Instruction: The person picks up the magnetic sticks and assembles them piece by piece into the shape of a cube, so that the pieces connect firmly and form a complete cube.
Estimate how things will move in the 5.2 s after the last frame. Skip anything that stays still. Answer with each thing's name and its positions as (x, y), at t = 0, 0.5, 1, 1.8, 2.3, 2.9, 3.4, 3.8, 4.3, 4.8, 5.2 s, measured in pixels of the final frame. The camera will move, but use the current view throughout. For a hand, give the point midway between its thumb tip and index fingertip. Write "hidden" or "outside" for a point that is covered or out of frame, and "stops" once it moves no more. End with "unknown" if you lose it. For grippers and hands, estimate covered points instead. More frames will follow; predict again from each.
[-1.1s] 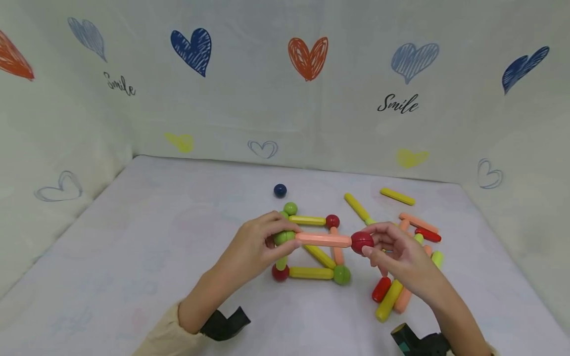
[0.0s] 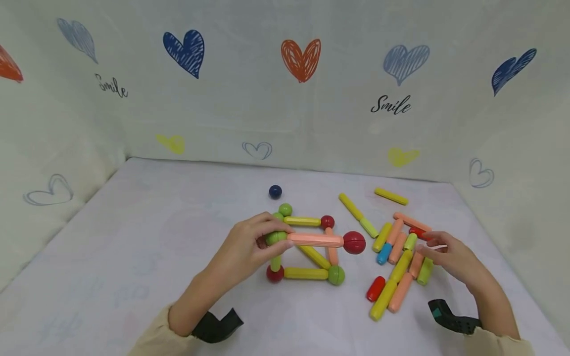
light green magnetic stick: (426, 270) (426, 270) (427, 267) (374, 242) (344, 260) stops
short red magnetic stick: (376, 289) (376, 289) (376, 289) (376, 289) (376, 289) (376, 289) (376, 289) (376, 289) (375, 286) (370, 275) (382, 232)
right hand: (421, 241) (432, 258) (431, 261) (374, 243) (344, 258) (343, 261) (355, 259) (371, 280) (372, 288) (369, 281) (380, 241)

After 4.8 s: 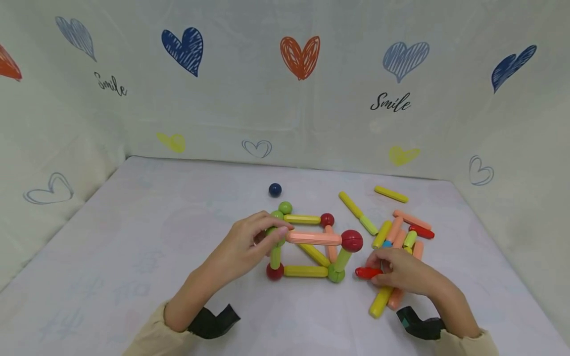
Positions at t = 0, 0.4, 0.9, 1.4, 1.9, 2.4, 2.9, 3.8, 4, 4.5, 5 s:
short red magnetic stick: (369, 273) (381, 229) (323, 260) (294, 252) stops
yellow magnetic stick: (381, 301) (381, 301) (381, 301) (381, 301) (381, 301) (380, 302) (375, 301) (368, 285) (356, 292) (313, 268) (313, 263)
right hand: (368, 278) (379, 239) (323, 269) (293, 263) (305, 270) (369, 314) (369, 318) (363, 285) (352, 290) (309, 275) (306, 268)

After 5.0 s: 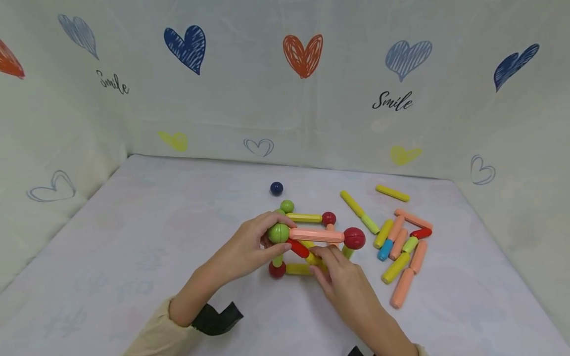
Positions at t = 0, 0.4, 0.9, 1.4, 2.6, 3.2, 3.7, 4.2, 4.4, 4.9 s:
magnetic stick and ball frame: (308, 244) (309, 245) (308, 246) (308, 246) (311, 250) (310, 239) (303, 229) (304, 225) stops
red magnetic ball: (354, 237) (354, 237) (354, 237) (354, 237) (349, 260) (302, 248) (278, 226) (281, 220) stops
light green magnetic stick: (347, 252) (347, 252) (345, 256) (344, 259) (338, 280) (298, 268) (277, 245) (279, 240) stops
short red magnetic stick: (299, 248) (299, 248) (299, 248) (299, 248) (292, 245) (281, 218) hidden hidden hidden hidden
yellow magnetic stick: (315, 261) (314, 260) (316, 259) (320, 263) (312, 270) (286, 245) hidden hidden hidden hidden
green magnetic ball: (287, 206) (287, 206) (287, 206) (287, 206) (299, 204) (319, 202) (329, 200) (329, 197) (330, 197) (324, 194)
left hand: (291, 241) (289, 240) (288, 244) (286, 245) (276, 259) (275, 224) (276, 206) (278, 203) (278, 203) (272, 193)
right hand: (308, 267) (308, 265) (314, 265) (339, 271) (325, 293) (290, 281) (272, 262) (276, 255) stops

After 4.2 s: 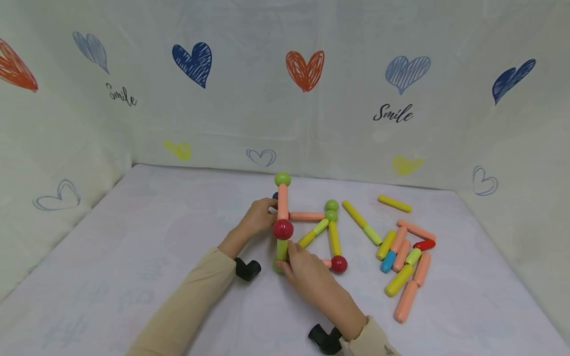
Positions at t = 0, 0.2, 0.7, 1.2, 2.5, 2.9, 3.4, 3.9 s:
long yellow magnetic stick: (354, 214) (354, 214) (354, 214) (354, 214) (351, 221) (347, 208) (331, 225) (321, 228)
left hand: (280, 212) (280, 212) (274, 202) (280, 219) (285, 231) (285, 231) (286, 232) (293, 232)
right hand: (278, 265) (278, 264) (282, 265) (343, 223) (361, 233) (359, 219) (347, 233) (338, 234)

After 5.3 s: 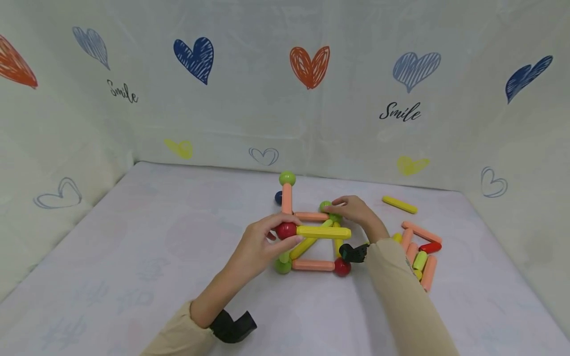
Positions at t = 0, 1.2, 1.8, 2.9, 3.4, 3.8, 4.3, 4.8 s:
green magnetic ball: (326, 207) (360, 228) (360, 235) stops
peach magnetic stick: (411, 252) (411, 252) (411, 252) (411, 252) (411, 252) (409, 258) (407, 257) (380, 244)
right hand: (328, 208) (361, 227) (362, 236) (409, 239) (414, 250) (408, 253) (405, 243) (378, 232)

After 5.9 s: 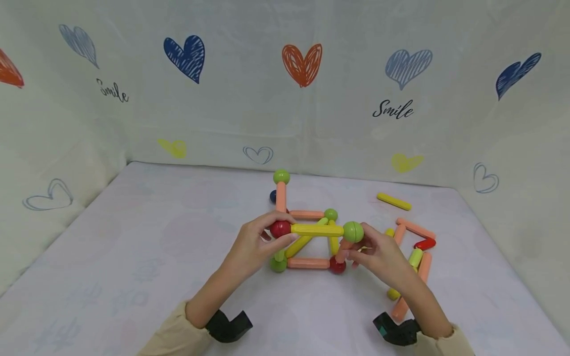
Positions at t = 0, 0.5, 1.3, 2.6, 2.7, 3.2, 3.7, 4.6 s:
short blue magnetic stick: (387, 263) (387, 263) (389, 261) (320, 250) (309, 253) (299, 248) stops
right hand: (343, 249) (357, 247) (387, 268) (323, 259) (312, 262) (302, 257) (315, 259) (377, 242)

